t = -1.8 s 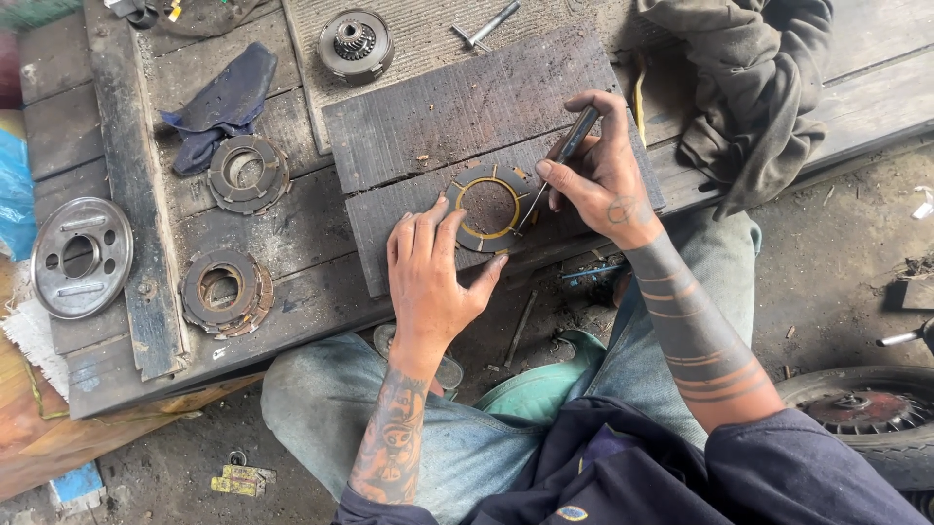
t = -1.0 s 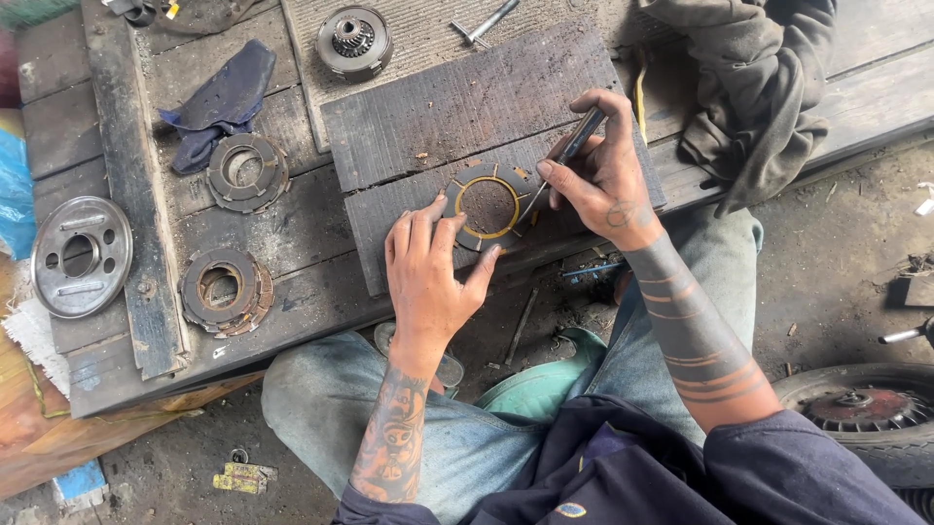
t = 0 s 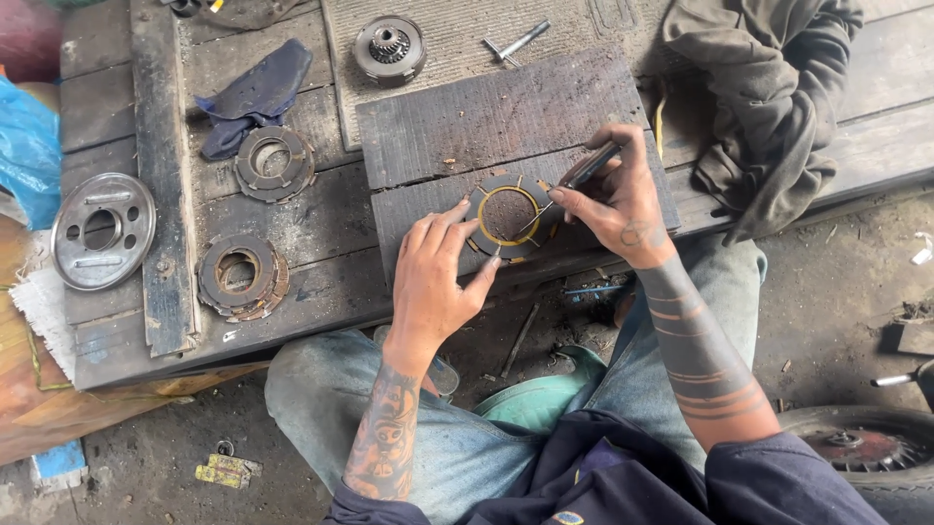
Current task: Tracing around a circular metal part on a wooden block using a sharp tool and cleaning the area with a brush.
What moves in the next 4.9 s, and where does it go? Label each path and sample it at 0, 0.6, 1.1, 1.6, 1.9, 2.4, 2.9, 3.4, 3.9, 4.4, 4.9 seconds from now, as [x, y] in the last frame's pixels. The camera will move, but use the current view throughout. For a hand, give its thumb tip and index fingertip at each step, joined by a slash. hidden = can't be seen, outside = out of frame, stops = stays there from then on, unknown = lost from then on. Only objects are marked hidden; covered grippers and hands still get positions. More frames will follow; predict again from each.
yellow-rimmed clutch disc: [509, 216] [497, 231] [482, 247] [437, 220] [432, 224] [478, 255] [475, 242] [469, 227] [478, 230] [481, 226] [484, 224]
dark-handled pointed tool: [579, 174] [604, 164] [576, 156] [579, 157] [592, 157] [610, 142] [572, 167] [520, 163] [600, 146] hidden hidden
left hand: [497, 260]/[477, 224] [497, 267]/[465, 241] [480, 274]/[482, 256] [424, 246]/[420, 237] [401, 241]/[402, 230] [489, 299]/[490, 274] [499, 278]/[456, 202] [502, 267]/[459, 193] [506, 277]/[465, 188] [500, 270]/[462, 188] [506, 268]/[464, 190]
right hand: [558, 193]/[596, 141] [591, 157]/[639, 145] [577, 162]/[600, 163] [582, 169]/[603, 167] [605, 168]/[611, 169] [617, 166]/[614, 137] [575, 176]/[554, 161] [531, 160]/[521, 158] [533, 188]/[516, 172] [522, 188]/[515, 180] [517, 186]/[513, 179]

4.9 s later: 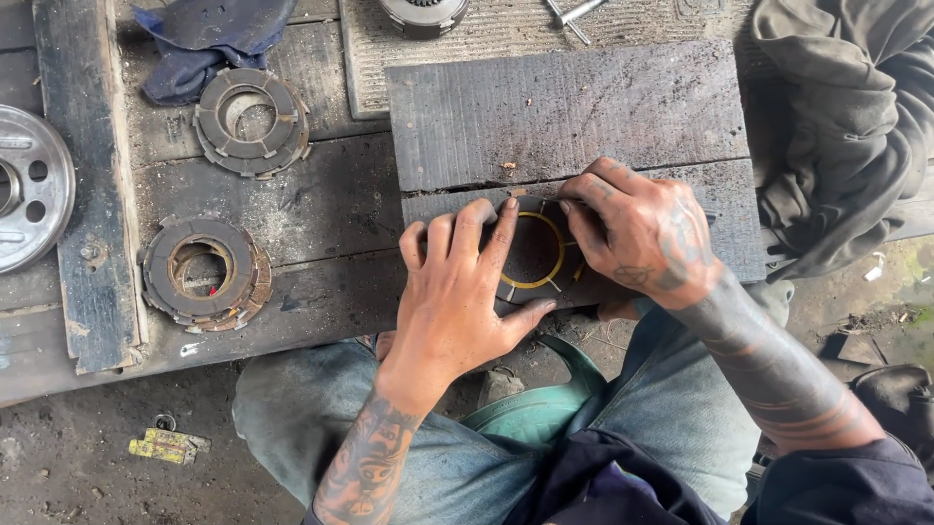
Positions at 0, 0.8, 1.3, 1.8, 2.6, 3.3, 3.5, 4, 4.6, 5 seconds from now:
right hand: [576, 204]/[573, 194] [581, 207]/[572, 200] [575, 210]/[573, 207] [570, 201]/[567, 206] [567, 204]/[567, 210] [571, 201]/[571, 209] [571, 204]/[571, 209] [570, 201]/[572, 216] stops

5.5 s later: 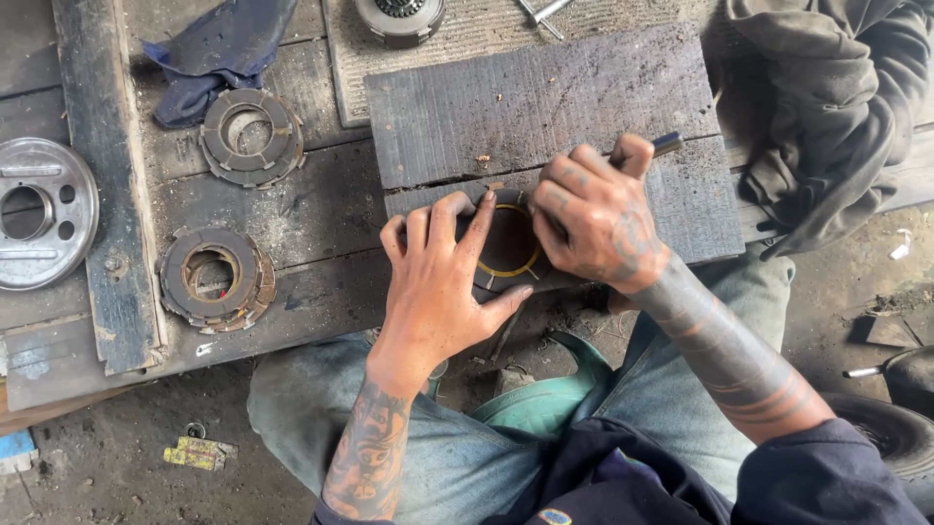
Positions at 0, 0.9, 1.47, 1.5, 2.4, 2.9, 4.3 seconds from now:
yellow-rimmed clutch disc: [505, 239] [503, 260] [504, 289] [506, 292] [441, 287] [322, 276] [335, 253]
dark-handled pointed tool: [664, 143] [718, 185] [690, 210] [690, 211] hidden hidden hidden
yellow-handled wire brush: hidden [710, 129] [710, 129] [710, 129] [664, 199] [623, 263] [550, 27]
left hand: [524, 292]/[490, 194] [525, 279]/[448, 191] [526, 337]/[522, 310] [525, 337]/[523, 315] [404, 312]/[433, 305] [325, 304]/[312, 290] [394, 278]/[339, 266]
right hand: [539, 196]/[541, 210] [578, 174]/[584, 177] [582, 185]/[594, 191] [579, 185]/[591, 190] [701, 130]/[703, 132] [655, 281]/[631, 247] [606, 36]/[590, 15]

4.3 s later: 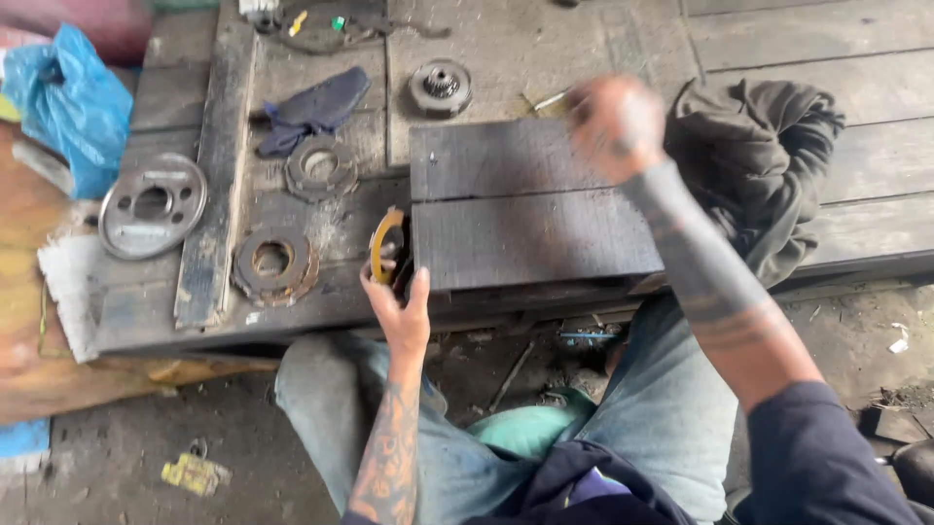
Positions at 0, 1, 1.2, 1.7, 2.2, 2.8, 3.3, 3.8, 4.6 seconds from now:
yellow-handled wire brush: [552, 101] [596, 251] [702, 131] [646, 131] [458, 199] [546, 170] [462, 190] [488, 142] [498, 127]
right hand: [586, 110]/[577, 99] [626, 255]/[619, 241] [750, 128]/[743, 127] [652, 136]/[654, 128] [485, 193]/[483, 182] [558, 173]/[559, 167] [479, 188]/[483, 178] [495, 148]/[495, 143] [523, 135]/[529, 140]

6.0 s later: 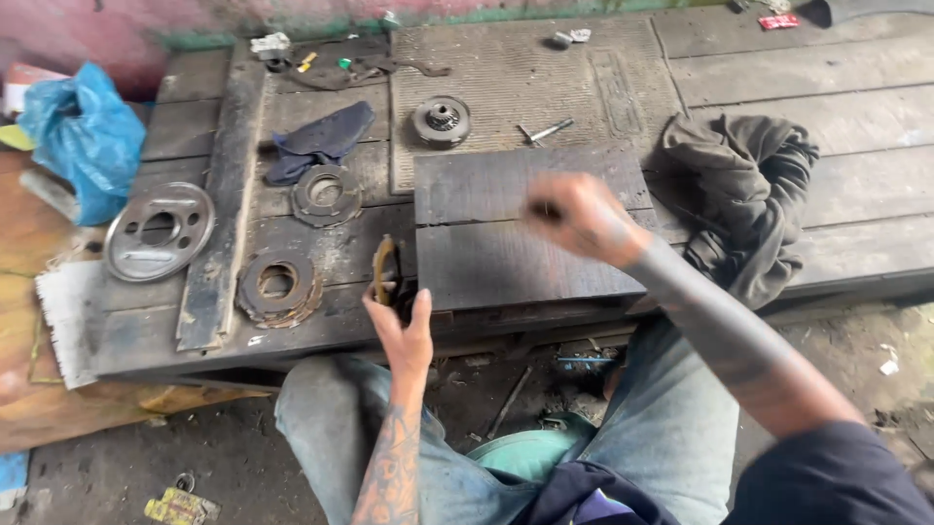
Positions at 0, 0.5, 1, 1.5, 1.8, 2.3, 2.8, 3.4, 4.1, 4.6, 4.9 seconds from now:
yellow-rimmed clutch disc: [385, 270] [407, 246] [472, 232] [417, 227] [376, 232] [377, 240] [361, 248] [548, 250] [541, 260] [536, 265] [533, 265]
yellow-handled wire brush: [537, 211] [757, 190] [742, 211] [565, 267] [601, 249] [517, 290] [519, 271] [642, 211] [570, 230] [610, 183] [621, 204]
left hand: [431, 291]/[391, 281] [444, 290]/[404, 261] [477, 263]/[470, 257] [399, 256]/[410, 258] [360, 267]/[376, 264] [369, 281]/[375, 269] [357, 290]/[365, 278] [534, 287]/[549, 263] [558, 326]/[548, 282] [551, 318]/[544, 286] [543, 303]/[540, 287]
right hand: [528, 222]/[534, 216] [781, 209]/[784, 211] [775, 227]/[778, 231] [583, 264]/[590, 266] [609, 256]/[607, 242] [546, 290]/[547, 287] [547, 267]/[551, 265] [658, 232]/[658, 209] [582, 220]/[586, 214] [621, 177]/[632, 174] [622, 210]/[625, 197]

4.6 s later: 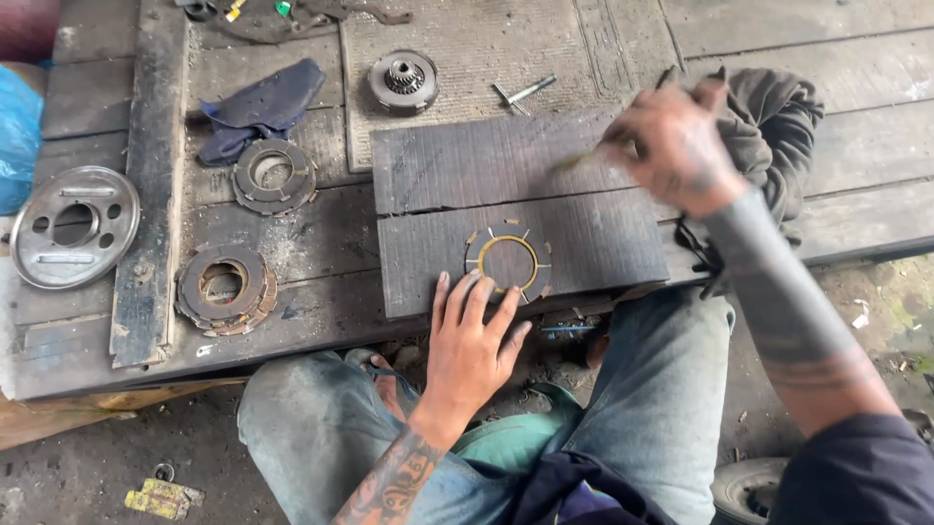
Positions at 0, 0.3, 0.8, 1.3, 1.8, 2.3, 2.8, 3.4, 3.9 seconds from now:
yellow-rimmed clutch disc: [506, 264] [502, 265] [501, 268] [501, 271] [499, 272] [488, 275] [483, 269] [488, 266] [472, 272]
yellow-handled wire brush: [587, 157] [600, 181] [591, 165] [599, 151] hidden hidden hidden hidden hidden
large grey-green rag: [759, 146] [759, 146] [759, 146] [759, 146] [724, 160] [476, 132] [461, 129] [426, 103] [724, 87]
left hand: [526, 325]/[516, 289] [516, 308]/[512, 290] [504, 310]/[510, 297] [494, 311]/[506, 296] [494, 310]/[501, 299] [487, 316]/[493, 301] [483, 312]/[490, 295] [483, 316]/[488, 289] [456, 313]/[474, 292]
right hand: [600, 149]/[612, 145] [601, 187]/[605, 171] [616, 167]/[624, 154] [622, 142]/[631, 145] [745, 166]/[762, 152] [468, 197]/[451, 166] [378, 143]/[366, 118] [425, 52]/[434, 28] [715, 127]/[719, 105]

